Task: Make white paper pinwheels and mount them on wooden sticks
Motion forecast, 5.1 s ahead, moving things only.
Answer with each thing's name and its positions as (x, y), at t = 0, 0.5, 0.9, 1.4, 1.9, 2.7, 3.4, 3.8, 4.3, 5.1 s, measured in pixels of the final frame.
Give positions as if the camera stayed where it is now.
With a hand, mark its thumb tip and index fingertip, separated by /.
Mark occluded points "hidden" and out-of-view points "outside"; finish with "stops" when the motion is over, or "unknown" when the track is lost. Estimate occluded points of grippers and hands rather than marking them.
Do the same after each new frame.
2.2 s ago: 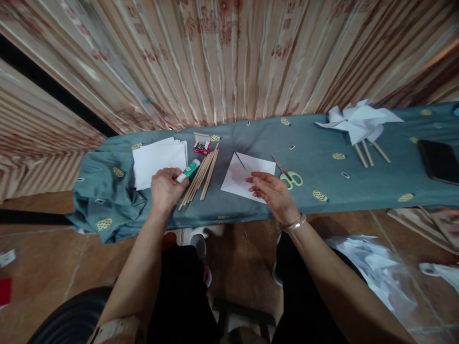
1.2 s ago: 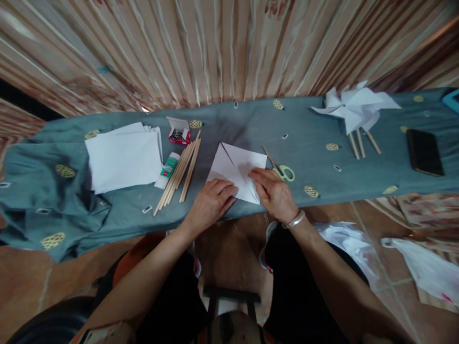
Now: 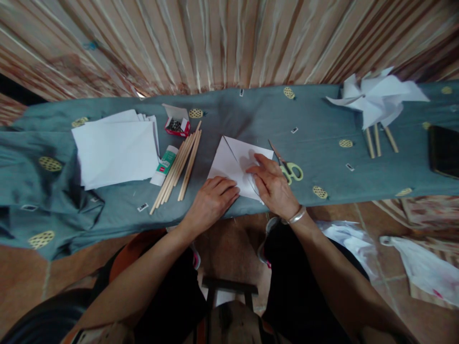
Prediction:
right hand: (256, 176)/(246, 171) (260, 177)/(249, 173) (256, 177)/(245, 170) (259, 178)/(247, 172) (256, 185)/(255, 178) (245, 176)/(244, 164) (244, 175)/(243, 163) (244, 177)/(237, 165) (244, 180)/(237, 170) (263, 158)/(260, 141)

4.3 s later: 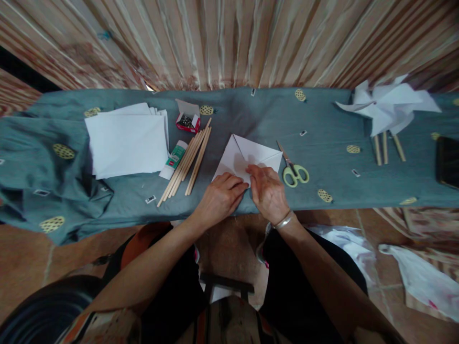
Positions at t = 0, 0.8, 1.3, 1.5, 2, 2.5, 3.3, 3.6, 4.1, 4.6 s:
white paper square with diagonal cuts (pinwheel in the making): (247, 165) (247, 168) (242, 179) (237, 184) (239, 176) (237, 175) stops
left hand: (245, 193)/(249, 187) (242, 190)/(250, 182) (223, 189)/(234, 176) (247, 220)/(248, 199) (236, 205)/(239, 201) (233, 206)/(236, 202) (235, 207)/(240, 199) stops
right hand: (251, 179)/(244, 169) (271, 158)/(269, 141) (270, 187)/(270, 168) (265, 194)/(266, 177) (272, 192)/(261, 178) (260, 200)/(254, 193) (243, 184)/(243, 176) (242, 182)/(242, 175) (241, 183)/(239, 173) (242, 186)/(234, 183)

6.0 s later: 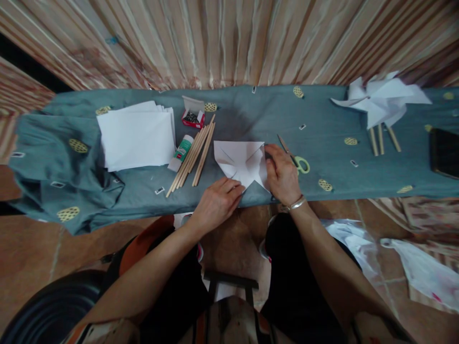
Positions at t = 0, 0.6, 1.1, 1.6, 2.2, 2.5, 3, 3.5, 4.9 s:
white paper square with diagonal cuts (pinwheel in the making): (240, 165) (240, 166) (247, 171) (248, 176) (245, 174) (243, 173) stops
left hand: (240, 196)/(245, 190) (230, 191)/(238, 181) (221, 182)/(228, 174) (246, 197)/(245, 186) (247, 202)/(250, 197) (246, 202)/(249, 198) (243, 200)/(249, 187) (244, 201)/(247, 195) (242, 200)/(247, 195)
right hand: (269, 161)/(261, 147) (260, 150)/(256, 142) (279, 173)/(275, 167) (275, 190)/(272, 182) (272, 191)/(262, 184) (260, 191)/(255, 187) (252, 185)/(251, 184) (250, 184)/(250, 183) (249, 187)/(241, 179)

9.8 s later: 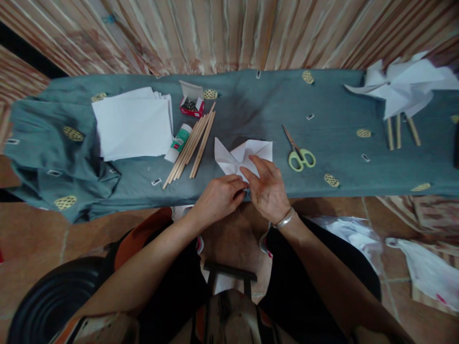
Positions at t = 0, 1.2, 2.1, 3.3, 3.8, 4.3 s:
white paper square with diagonal cuts (pinwheel in the making): (242, 161) (239, 165) (247, 166) (244, 173) (245, 172) (245, 167)
left hand: (242, 192)/(248, 194) (227, 169)/(230, 165) (241, 182)/(242, 172) (223, 190)/(217, 178) (248, 213)/(252, 192) (249, 196)/(251, 192)
right hand: (247, 179)/(241, 171) (246, 180)/(236, 172) (269, 156)/(262, 142) (273, 177)/(272, 165) (276, 168)/(272, 161) (284, 177)/(278, 166)

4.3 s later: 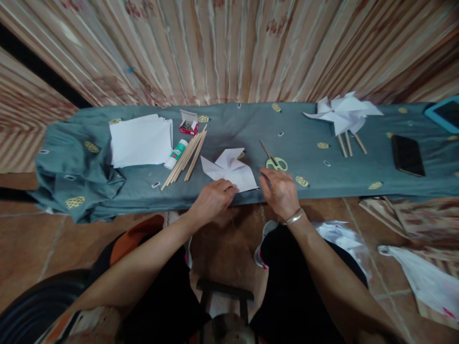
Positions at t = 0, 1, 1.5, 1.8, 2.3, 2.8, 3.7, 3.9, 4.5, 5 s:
left hand: (233, 194)/(236, 192) (227, 197)/(229, 195) (226, 196)/(229, 194) (224, 193)/(230, 187) (226, 193)/(230, 190) (226, 193)/(230, 191) (227, 188)/(232, 190) (228, 186)/(233, 186) stops
right hand: (261, 178)/(257, 170) (245, 188)/(242, 189) (235, 177)/(235, 179) (235, 176)/(233, 179) (232, 175)/(232, 178) (231, 175)/(232, 177) (229, 176)/(231, 178) (229, 176)/(230, 178) stops

